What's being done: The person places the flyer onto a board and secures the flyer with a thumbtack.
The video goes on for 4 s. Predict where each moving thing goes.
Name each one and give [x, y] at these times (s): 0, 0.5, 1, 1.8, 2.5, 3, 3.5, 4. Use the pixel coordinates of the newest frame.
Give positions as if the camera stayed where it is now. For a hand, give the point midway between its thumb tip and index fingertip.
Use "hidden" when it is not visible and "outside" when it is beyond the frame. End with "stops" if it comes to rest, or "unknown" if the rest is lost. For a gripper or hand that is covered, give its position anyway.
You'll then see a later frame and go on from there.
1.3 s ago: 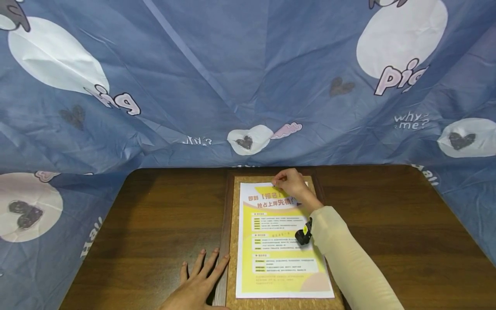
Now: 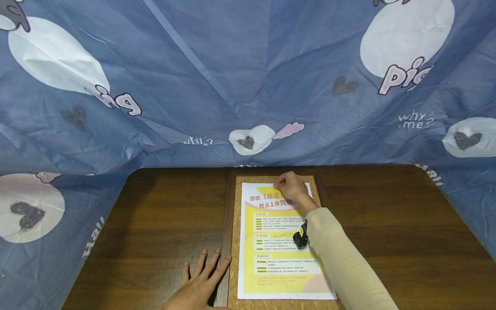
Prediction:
right hand: [271, 183] [271, 182] [272, 182] [273, 182] [273, 182] [273, 181] [276, 178] [285, 176]

